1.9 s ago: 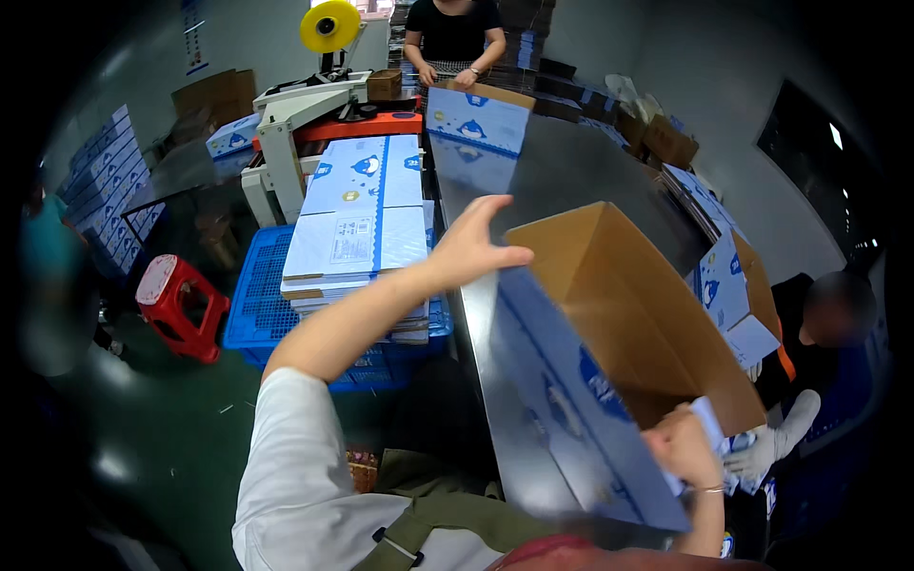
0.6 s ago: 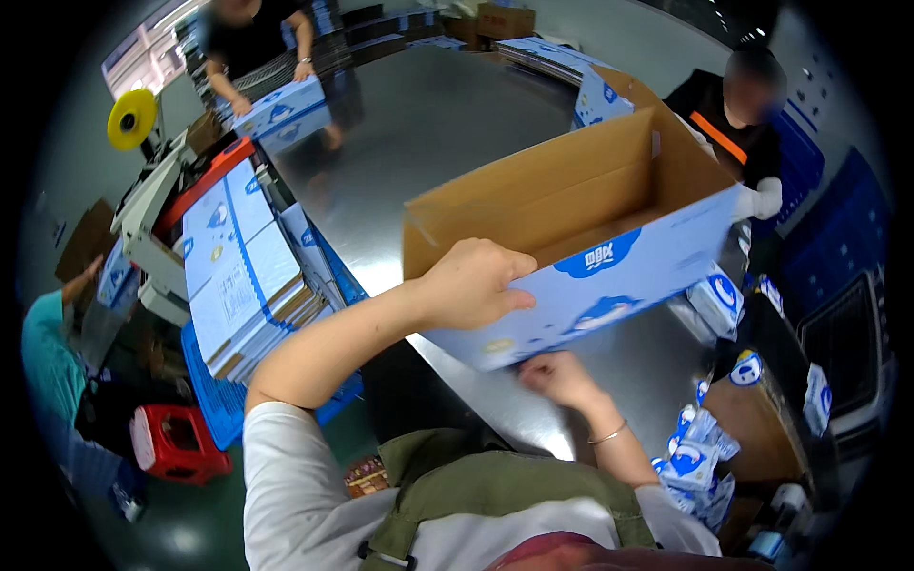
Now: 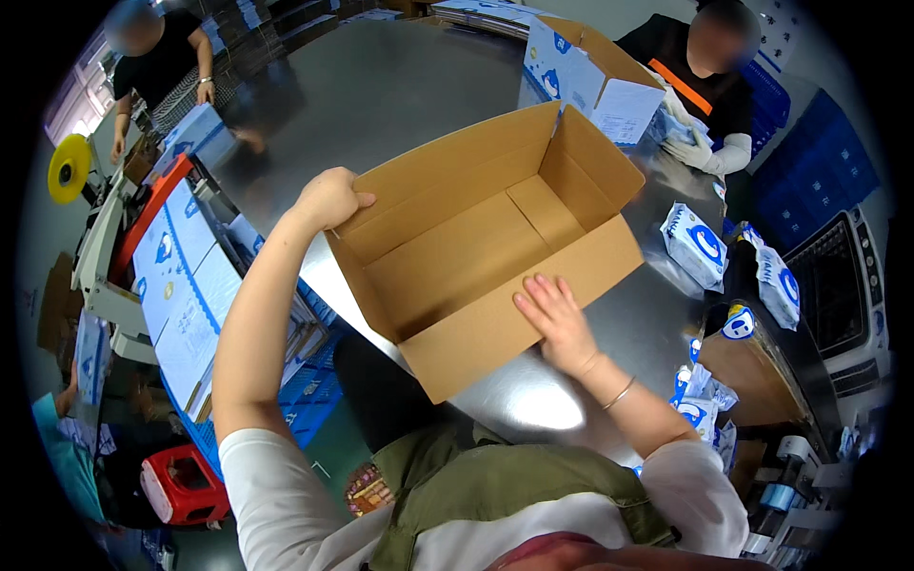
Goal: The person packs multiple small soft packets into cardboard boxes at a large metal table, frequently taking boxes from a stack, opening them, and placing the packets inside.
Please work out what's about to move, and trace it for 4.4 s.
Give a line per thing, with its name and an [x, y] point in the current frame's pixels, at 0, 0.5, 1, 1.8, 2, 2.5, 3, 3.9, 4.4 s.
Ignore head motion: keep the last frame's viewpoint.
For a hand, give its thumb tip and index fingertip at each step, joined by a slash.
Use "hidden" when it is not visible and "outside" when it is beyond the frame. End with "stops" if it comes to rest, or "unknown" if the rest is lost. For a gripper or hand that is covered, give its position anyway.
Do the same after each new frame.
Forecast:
blue and white cardboard box: [478, 250] [454, 206] [437, 208] [412, 192] [414, 193] [417, 195] [430, 211] [457, 216] [468, 214]
blue wet wipes packet: hidden hidden hidden [829, 350] [829, 350] [829, 350] [829, 350] [654, 175] [368, 235]
left hand: [370, 202]/[353, 198] [348, 189]/[333, 187] [333, 183]/[321, 184] [317, 179]/[306, 178] [316, 180]/[308, 179] [317, 181]/[313, 180] [329, 184]/[323, 184] [360, 171]/[342, 179] [343, 181]/[328, 171]
right hand: [537, 325]/[517, 296] [498, 265]/[505, 221] [576, 301]/[587, 282] unknown

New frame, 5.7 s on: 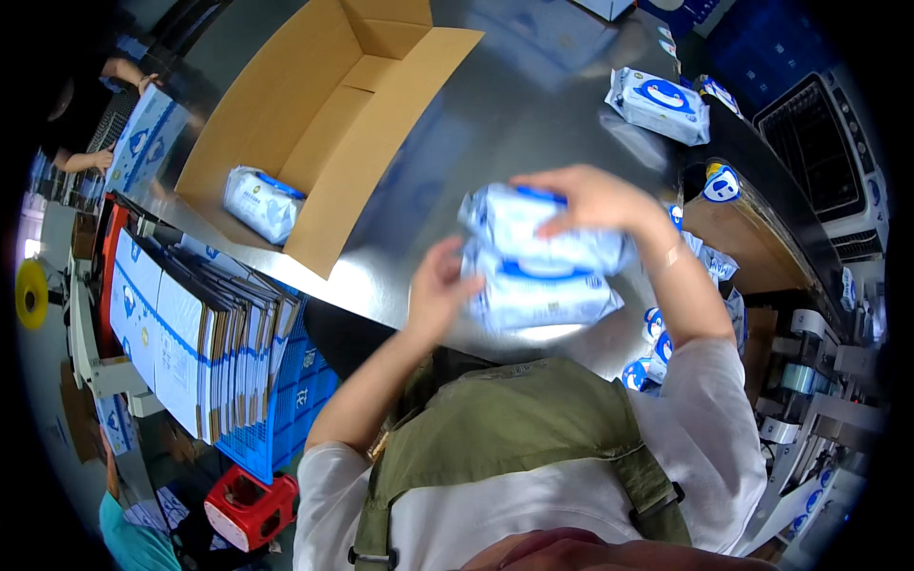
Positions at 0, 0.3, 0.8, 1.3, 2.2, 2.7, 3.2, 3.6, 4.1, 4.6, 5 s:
blue and white cardboard box: [321, 128] [321, 128] [321, 128] [321, 128] [321, 128] [321, 128] [321, 128] [321, 128] [316, 113] [317, 210] [222, 187]
blue wet wipes packet: [264, 204] [264, 204] [264, 204] [264, 204] [264, 204] [264, 204] [264, 204] [264, 204] [264, 204] [250, 189] [200, 158]
blue wet wipes packet: [543, 293] [546, 240] [511, 276] [507, 273] [502, 274] [484, 294] [466, 297] [378, 169] [280, 159] [283, 189] [223, 158]
blue wet wipes packet: [543, 228] [549, 182] [544, 208] [583, 214] [535, 202] [516, 236] [505, 244] [489, 101] [301, 119] [315, 191] [243, 161]
blue wet wipes packet: [658, 106] [658, 106] [658, 106] [658, 106] [658, 106] [580, 182] [528, 193] [584, 35] [342, 78] [426, 163] [328, 126]
blue wet wipes packet: hidden hidden [853, 230] [853, 230] [675, 70] [614, 127] [566, 162] outside [369, 47] [488, 170] [369, 130]
left hand: [480, 283]/[462, 248] [512, 264]/[481, 208] [492, 302]/[528, 219] [562, 258]/[546, 195] [565, 251]/[547, 204] [556, 298]/[553, 243] [465, 301]/[456, 294] [426, 239]/[348, 185] [373, 192]/[307, 167] [267, 244]/[237, 219] [180, 365]/[164, 393]
right hand: [541, 243]/[516, 188] [570, 194]/[550, 157] [549, 221]/[523, 196] [558, 199]/[557, 181] [666, 96]/[657, 58] [600, 180]/[601, 113] [566, 173]/[546, 140] [677, 62]/[655, 29] [397, 62]/[410, 55] [553, 276]/[577, 208] [356, 235]/[384, 147]

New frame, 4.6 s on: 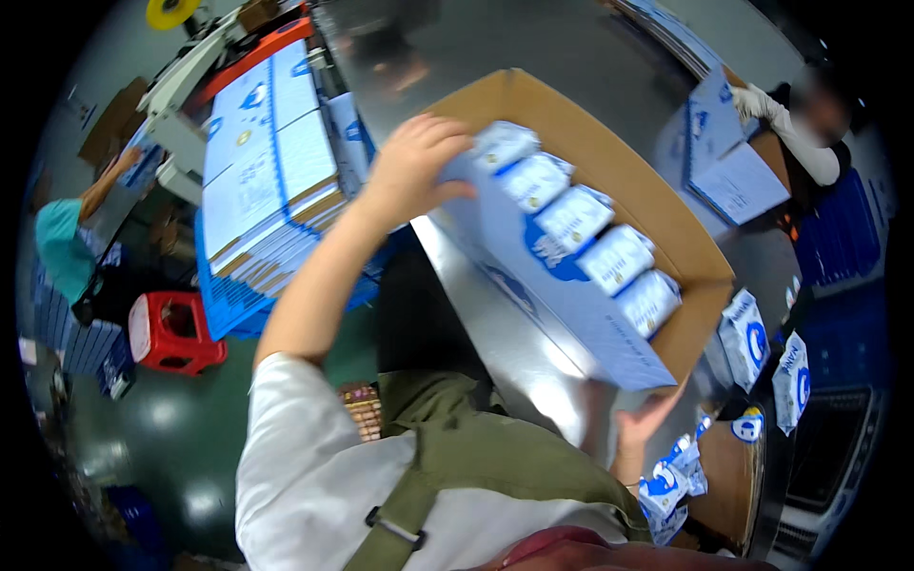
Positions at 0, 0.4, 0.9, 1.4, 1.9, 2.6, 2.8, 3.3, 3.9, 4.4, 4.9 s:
blue and white cardboard box: [571, 236] [497, 126] outside outside outside outside outside outside hidden hidden hidden
blue and white cardboard box: [269, 150] [273, 147] [266, 141] [540, 191] [600, 244] [611, 231] [622, 212] [607, 232] [582, 242] [569, 194] [549, 192]
blue wet wipes packet: [500, 147] [463, 72] hidden hidden hidden hidden hidden hidden hidden hidden hidden
blue wet wipes packet: [536, 181] [485, 95] hidden hidden hidden hidden hidden hidden hidden hidden hidden
blue wet wipes packet: [574, 218] [510, 121] hidden hidden hidden hidden hidden hidden hidden hidden hidden
blue wet wipes packet: [615, 258] [561, 155] hidden hidden hidden hidden hidden hidden hidden hidden hidden
blue wet wipes packet: [648, 301] [585, 189] hidden hidden hidden hidden hidden hidden hidden hidden hidden
left hand: [462, 194]/[464, 153] [256, 188]/[217, 191] [218, 182]/[205, 201] [475, 363]/[486, 353] [436, 180]/[492, 91] [447, 184]/[427, 168] [546, 289]/[543, 265] [615, 282]/[614, 256] [489, 139]/[480, 128] [469, 118]/[452, 108] [465, 113]/[449, 107]
right hand: [620, 402]/[668, 371] [518, 253]/[592, 215] [485, 292]/[490, 260] [657, 219]/[639, 209] [633, 317]/[653, 323] [654, 358]/[697, 284] [699, 380]/[734, 322] [657, 283]/[653, 260] [621, 334]/[625, 293] [592, 291]/[628, 256] [720, 327]/[746, 299]

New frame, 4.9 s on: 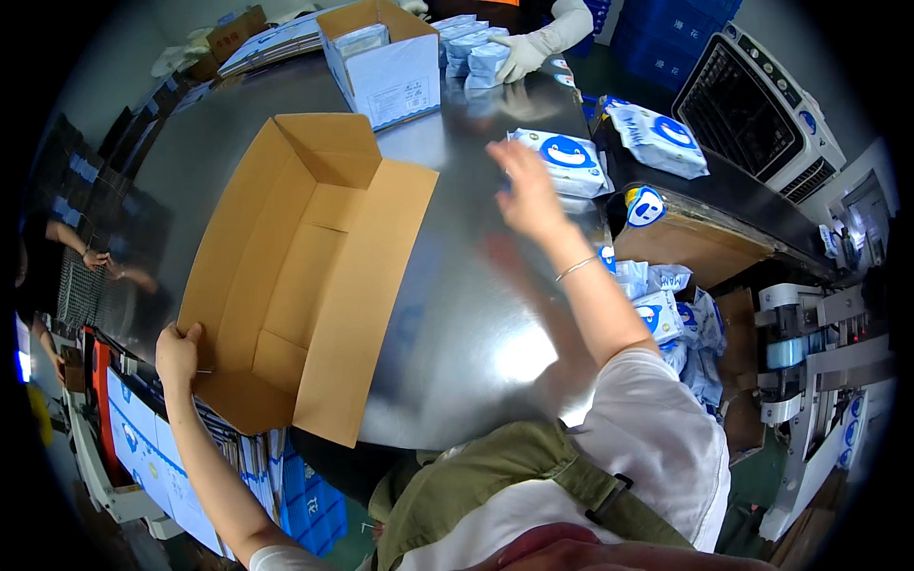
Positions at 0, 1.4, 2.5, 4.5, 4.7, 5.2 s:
blue and white cardboard box: [304, 278] [311, 280] [255, 281] stops
blue wet wipes packet: [560, 163] [257, 383] [219, 362] stops
blue wet wipes packet: [657, 138] [657, 138] [462, 287] [409, 377] [411, 373] [417, 380]
blue wet wipes packet: hidden hidden [646, 153] [481, 307] [474, 279] [426, 325]
blue wet wipes packet: hidden hidden hidden [495, 251] [461, 217] [445, 274]
blue wet wipes packet: hidden hidden hidden [696, 170] [696, 170] [612, 136]
left hand: [194, 325]/[187, 331] [194, 318]/[193, 313] [403, 289]/[397, 274] [448, 383]/[420, 352] [449, 379]/[427, 349] [387, 408]/[359, 385]
right hand: [510, 194]/[495, 151] [294, 361]/[285, 345] [506, 261]/[497, 241] [524, 313]/[494, 251] [491, 263]/[469, 192] [560, 163]/[531, 110]

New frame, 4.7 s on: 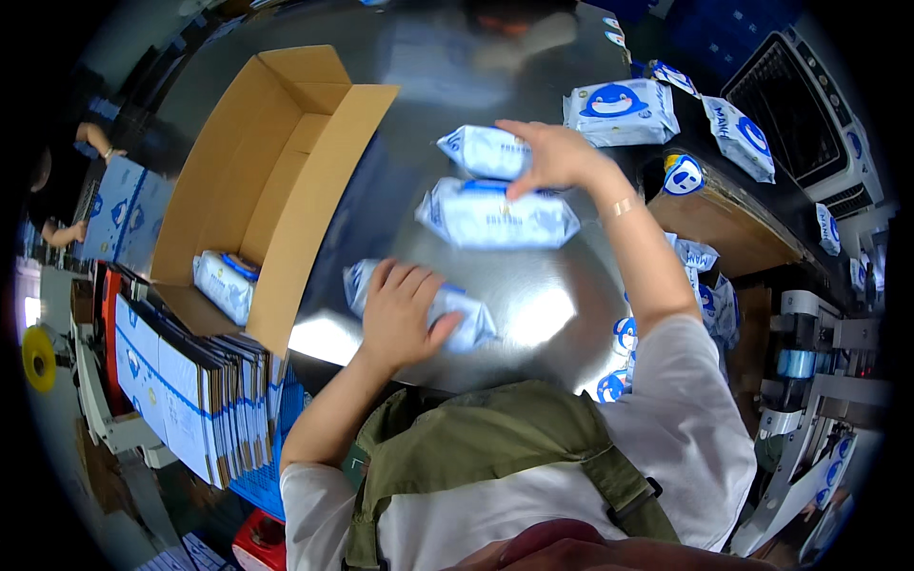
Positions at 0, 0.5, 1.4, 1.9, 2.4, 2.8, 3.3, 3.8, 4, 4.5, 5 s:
blue and white cardboard box: [269, 200] [269, 200] [269, 200] [269, 200] [238, 242] [216, 330] [56, 392] stops
blue and white cardboard box: [160, 388] [160, 388] [160, 388] [160, 388] [160, 388] [160, 388] [168, 382] [179, 314] [252, 228] [335, 221] [325, 221]
blue wet wipes packet: [227, 285] [227, 285] [227, 285] [227, 285] [227, 285] [231, 233] [117, 248] hidden hidden hidden hidden
blue wet wipes packet: [421, 304] [426, 313] [422, 312] [190, 236] [235, 254] [264, 230] [129, 233] hidden hidden hidden hidden
blue wet wipes packet: [498, 216] [443, 257] [446, 250] [234, 142] [255, 214] [311, 219] [139, 217] hidden hidden hidden hidden
blue wet wipes packet: [493, 151] [469, 206] [470, 207] [322, 30] [302, 175] [381, 220] [155, 203] hidden hidden hidden hidden
blue wet wipes packet: [621, 111] [621, 111] [482, 173] outside [336, 143] [434, 233] hidden hidden hidden hidden hidden
blue wet wipes packet: [738, 137] [658, 92] [553, 122] [553, 122] [553, 122] [553, 122] [553, 122] hidden hidden hidden hidden
left hand: [460, 316]/[441, 282] [391, 340]/[366, 312] [405, 314]/[420, 310] [203, 247]/[183, 228] [299, 328]/[267, 281] [235, 285]/[202, 259] [191, 428]/[192, 455] [232, 406]/[234, 406] [351, 396]/[335, 391] [230, 379]/[208, 285] [210, 276]/[186, 285]
right hand: [518, 202]/[503, 129] [601, 115]/[576, 57] [490, 151]/[484, 145] outside [383, 186]/[380, 166] [467, 331]/[456, 279] [323, 285]/[300, 256] [311, 194]/[298, 196] [372, 112]/[370, 134] [430, 218]/[447, 205] [407, 241]/[367, 160]

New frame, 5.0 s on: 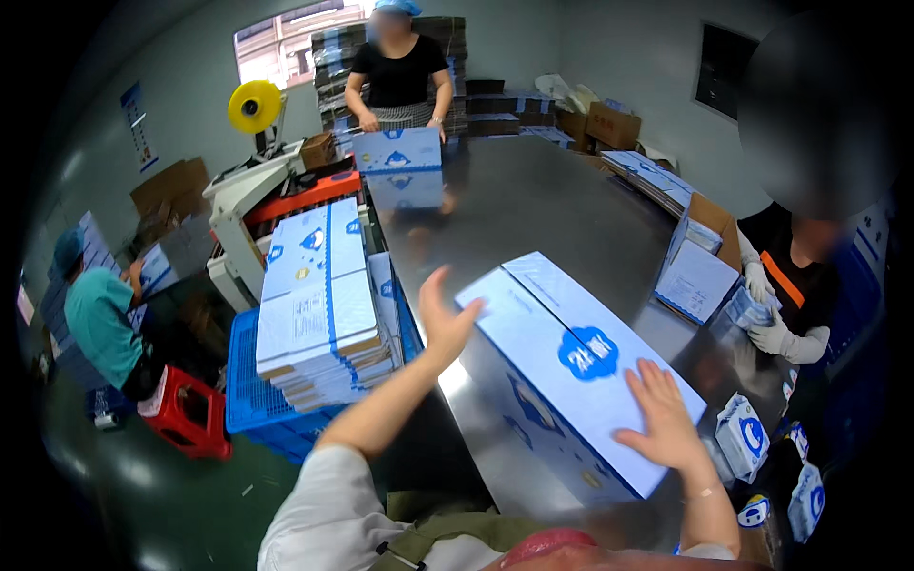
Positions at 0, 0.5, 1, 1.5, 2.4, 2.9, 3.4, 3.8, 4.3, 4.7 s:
blue and white cardboard box: [578, 371] [618, 347] [544, 365] [538, 324] [563, 334] [587, 337] [563, 322] [558, 316] stops
blue wet wipes packet: hidden hidden [813, 512] [813, 512] [711, 433] [519, 344] [488, 329] stops
blue wet wipes packet: hidden hidden hidden hidden [746, 435] [746, 435] [746, 435] [746, 435] [746, 435] [703, 446]
blue wet wipes packet: hidden hidden hidden hidden hidden hidden hidden hidden [786, 424] [756, 407]
left hand: [477, 306]/[449, 284] [595, 390]/[591, 373] [446, 309]/[434, 305] [440, 289]/[430, 281] [478, 291]/[462, 287] [495, 279]/[479, 281] [495, 256]/[489, 243] [593, 489]/[609, 456] [588, 488]/[601, 457] [586, 485]/[602, 455]
right hand: [624, 431]/[644, 370] [597, 459]/[594, 451] [605, 423]/[600, 407] [591, 422]/[619, 388] [710, 458]/[731, 434] [550, 373]/[550, 359] [632, 471]/[659, 451] [647, 478]/[674, 457] [772, 459]/[794, 422] [720, 457]/[744, 411]

